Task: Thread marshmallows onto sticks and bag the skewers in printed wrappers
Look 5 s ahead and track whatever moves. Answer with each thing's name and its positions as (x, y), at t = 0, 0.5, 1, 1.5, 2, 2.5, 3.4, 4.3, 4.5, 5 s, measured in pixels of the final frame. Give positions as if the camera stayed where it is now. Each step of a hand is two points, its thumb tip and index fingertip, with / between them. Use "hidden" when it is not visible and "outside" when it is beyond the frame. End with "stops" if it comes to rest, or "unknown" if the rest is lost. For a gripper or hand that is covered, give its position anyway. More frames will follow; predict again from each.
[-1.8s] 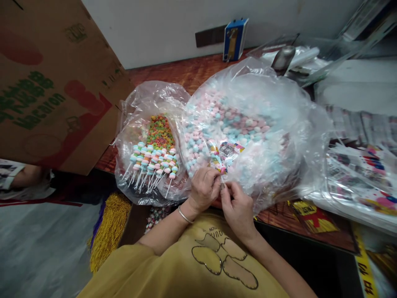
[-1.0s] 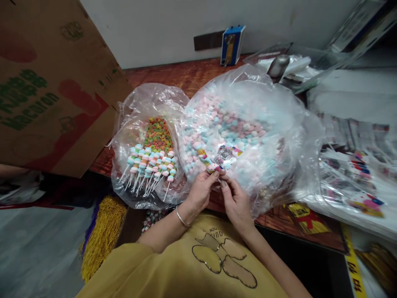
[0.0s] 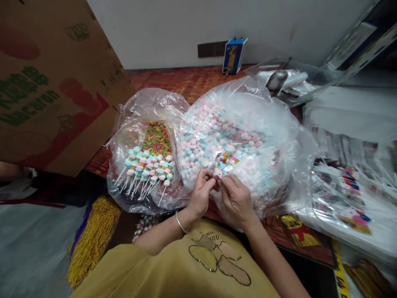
marshmallow skewer in printed wrapper: (222, 164) (203, 164) (209, 164) (214, 163) (212, 160) (215, 162) (213, 165) (208, 164) (210, 161) (235, 205)
left hand: (215, 177)/(213, 175) (210, 153)/(206, 149) (223, 168)/(220, 167) (224, 176)/(235, 184) (221, 175)/(229, 178) (223, 178)/(227, 181) (223, 183)/(222, 183) (222, 182)/(214, 183) (221, 186)/(212, 187) (234, 215)/(224, 221)
right hand: (220, 184)/(216, 188) (212, 198)/(210, 203) (218, 196)/(217, 207) (222, 192)/(217, 197) (222, 192)/(217, 198) (223, 191)/(219, 199) (224, 183)/(222, 186) (231, 208)/(223, 211) (264, 226)/(261, 233) (264, 220)/(263, 223)

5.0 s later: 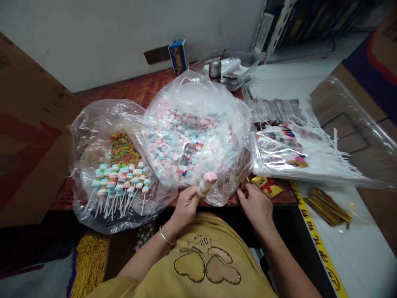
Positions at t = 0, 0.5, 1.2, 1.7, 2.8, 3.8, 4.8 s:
marshmallow skewer in printed wrapper: (206, 184) (202, 172) (193, 177) (197, 171) (191, 177) (217, 183) (204, 166)
gold twist tie: hidden (248, 182) (208, 197) (210, 195) (200, 198) (198, 188) (194, 180)
left hand: (205, 192)/(201, 202) (203, 190)/(203, 196) (205, 191)/(212, 196) (210, 192)/(218, 197) (201, 195)/(200, 198) (192, 190)/(202, 188) (191, 182)/(193, 180)
right hand: (240, 189)/(241, 193) (241, 189)/(244, 193) (208, 207)/(208, 220) (210, 203)/(211, 216) (209, 204)/(211, 211) (235, 180)/(242, 179) (200, 182)/(203, 183)

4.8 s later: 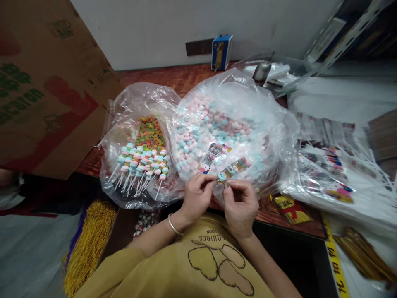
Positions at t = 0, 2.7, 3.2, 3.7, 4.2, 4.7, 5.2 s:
marshmallow skewer in printed wrapper: (233, 170) (198, 175) (124, 262) hidden hidden hidden hidden
gold twist tie: (219, 181) (198, 200) hidden hidden hidden hidden hidden
left hand: (215, 182)/(217, 181) (196, 185)/(202, 175) (115, 225)/(111, 195) (169, 190)/(174, 182) (208, 178)/(212, 174) (207, 173)/(210, 172) (217, 163)/(215, 149)
right hand: (227, 185)/(229, 186) (194, 208)/(199, 204) (122, 235)/(118, 237) (180, 202)/(180, 202) (219, 149)/(218, 146) (225, 141)/(221, 144) (219, 141)/(217, 148)

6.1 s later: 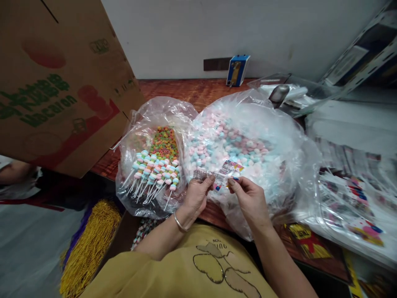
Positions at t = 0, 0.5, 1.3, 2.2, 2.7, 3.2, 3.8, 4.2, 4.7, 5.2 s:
printed clear wrapper: (211, 178) (214, 181) (205, 179) (208, 179) (211, 180) (211, 183) (134, 196) (125, 205) (144, 187) (176, 180)
pastel marshmallow skewer: hidden hidden (175, 177) (175, 177) (175, 177) (175, 177) (175, 177) (164, 178) (187, 176) (207, 192)
left hand: (216, 174)/(210, 179) (209, 173)/(205, 179) (204, 172)/(200, 177) (211, 176)/(208, 177) (214, 176)/(213, 180) (203, 172)/(204, 181) (121, 192)/(130, 199) (110, 203)/(121, 207) (133, 179)/(139, 190) (169, 174)/(173, 180)
right hand: (229, 179)/(230, 190) (232, 180)/(231, 187) (222, 186)/(222, 182) (221, 185)/(216, 182) (227, 186)/(222, 189) (224, 191)/(223, 185) (174, 201)/(170, 200) (155, 183)/(155, 190) (186, 198)/(184, 197) (228, 218)/(216, 204)

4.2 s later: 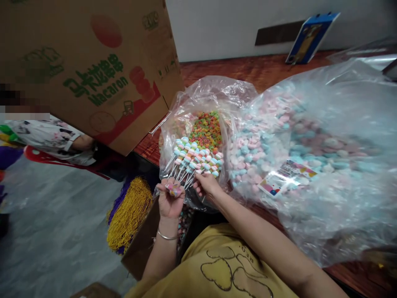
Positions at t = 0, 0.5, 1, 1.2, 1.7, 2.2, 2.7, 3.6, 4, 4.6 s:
printed clear wrapper: (172, 190) (189, 175) (228, 173) (230, 175) (240, 172) (245, 169) (250, 171) (277, 175) (261, 167) (273, 171)
pastel marshmallow skewer: (204, 168) (236, 171) (268, 195) (267, 196) (268, 194) (262, 196) (264, 195) (275, 188) (262, 178) (271, 176)
left hand: (161, 185)/(166, 190) (179, 164)/(184, 177) (224, 166)/(221, 173) (230, 169)/(225, 175) (245, 163)/(243, 165) (257, 161)/(254, 163) (268, 162)/(265, 167) (302, 172)/(293, 172) (283, 163)/(277, 163) (293, 166)/(286, 162)
right hand: (193, 172)/(194, 179) (238, 196)/(233, 194) (313, 239)/(294, 216) (319, 243)/(299, 219) (312, 236)/(300, 225) (292, 230)/(280, 236) (289, 230)/(284, 228) (284, 212)/(274, 214) (283, 214)/(274, 207) (290, 210)/(278, 213)

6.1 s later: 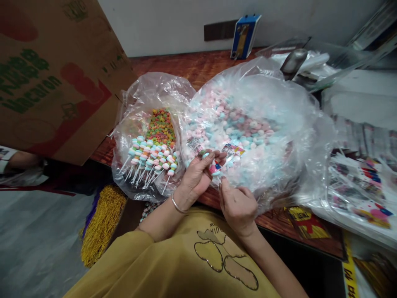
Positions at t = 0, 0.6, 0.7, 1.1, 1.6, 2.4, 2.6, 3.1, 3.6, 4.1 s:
printed clear wrapper: (206, 160) (206, 156) (208, 153) (215, 151) (220, 163) (221, 173) (228, 176) (232, 178) (232, 172) (253, 176)
pastel marshmallow skewer: (210, 163) (208, 158) (209, 155) (217, 154) (221, 165) (221, 173) (228, 176) (232, 178) (232, 172) (252, 176)
gold twist tie: hidden hidden hidden hidden hidden hidden hidden (289, 214) (276, 195) (236, 174)
left hand: (217, 153)/(212, 153) (216, 148)/(216, 145) (218, 151)/(222, 151) (229, 167)/(238, 175) (231, 191)/(235, 184) (236, 197)/(228, 196) (238, 200)/(231, 197) (224, 185)/(223, 187) (215, 179)/(219, 181) (228, 183)/(237, 181)
right hand: (220, 188)/(216, 180) (222, 184)/(216, 192) (223, 183)/(218, 192) (226, 179)/(220, 180) (229, 187)/(227, 198) (282, 221)/(275, 213) (278, 215)/(273, 209) (291, 224)/(284, 223) (278, 203)/(272, 200) (240, 182)/(238, 185)

